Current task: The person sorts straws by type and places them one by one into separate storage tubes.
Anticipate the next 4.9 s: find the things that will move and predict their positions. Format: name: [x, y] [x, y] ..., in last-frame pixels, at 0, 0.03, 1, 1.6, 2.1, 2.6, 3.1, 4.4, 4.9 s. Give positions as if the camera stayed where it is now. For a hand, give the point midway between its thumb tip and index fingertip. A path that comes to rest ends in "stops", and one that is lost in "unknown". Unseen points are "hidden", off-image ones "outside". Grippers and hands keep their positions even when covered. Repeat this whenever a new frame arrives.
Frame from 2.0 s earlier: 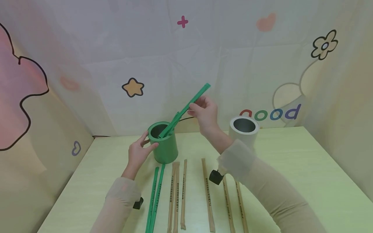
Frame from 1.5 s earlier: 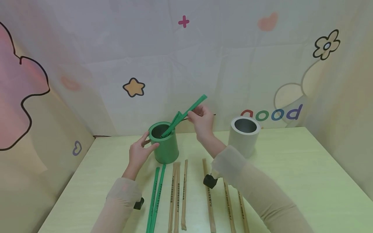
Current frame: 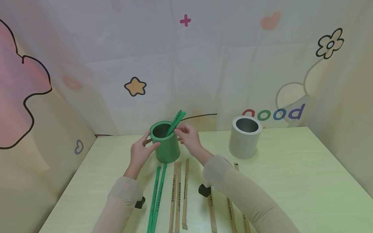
green wrapped straw: [159, 198] [159, 198] [159, 198] [159, 198] [159, 199] [163, 198] [166, 199] [168, 200] [173, 199]
right hand: [179, 129] [178, 129] [167, 161] [164, 168] [164, 170] [167, 173] [168, 176] [170, 186] [177, 185]

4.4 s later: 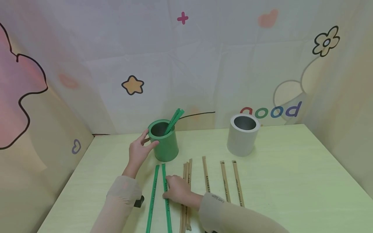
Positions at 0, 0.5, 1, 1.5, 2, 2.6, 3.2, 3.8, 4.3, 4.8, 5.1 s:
green wrapped straw: [167, 199] [172, 198] [172, 197] [172, 197] [171, 183] [182, 115] [187, 113] [180, 121] [177, 125] [172, 123] [172, 123]
right hand: [169, 185] [175, 184] [174, 183] [174, 181] [173, 172] [180, 120] [187, 114] [178, 126] [174, 130] [171, 133] [171, 140]

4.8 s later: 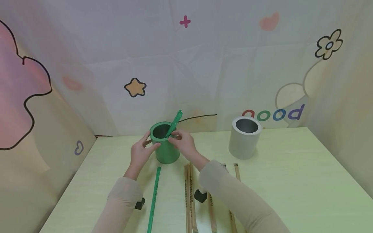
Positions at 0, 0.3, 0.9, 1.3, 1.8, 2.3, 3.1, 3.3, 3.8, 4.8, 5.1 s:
green wrapped straw: [154, 201] [154, 201] [154, 201] [154, 201] [158, 201] [169, 201] [172, 202] [172, 202] [176, 201] [179, 201] [180, 201]
right hand: [173, 135] [172, 141] [161, 170] [158, 185] [162, 190] [172, 190] [171, 180] [172, 181] [175, 180] [180, 182] [178, 177]

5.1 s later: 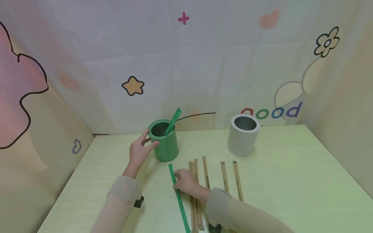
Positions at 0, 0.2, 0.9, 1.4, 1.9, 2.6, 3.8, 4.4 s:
green wrapped straw: [179, 199] [179, 199] [178, 199] [180, 199] [180, 197] [174, 155] [181, 115] [176, 120]
right hand: [177, 175] [177, 175] [178, 180] [178, 179] [175, 178] [177, 145] [185, 114] [177, 125]

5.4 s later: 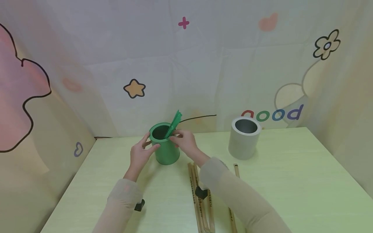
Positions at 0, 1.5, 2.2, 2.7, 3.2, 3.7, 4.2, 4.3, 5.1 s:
left hand: [159, 136] [158, 137] [159, 149] [166, 162] [178, 170] [192, 174] [194, 173] stops
right hand: [173, 134] [239, 118] [258, 120] [258, 123] stops

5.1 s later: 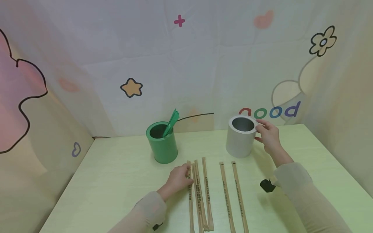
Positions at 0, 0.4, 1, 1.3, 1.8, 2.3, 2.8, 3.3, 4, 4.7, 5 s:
brown paper-wrapped straw: [191, 197] [189, 196] [188, 192] [193, 179] [202, 147] [208, 120] [211, 108] [222, 113] [230, 119] stops
left hand: [193, 172] [191, 170] [191, 168] [195, 161] [202, 134] [205, 114] [208, 105] [222, 112] [231, 120] [218, 126] [208, 133]

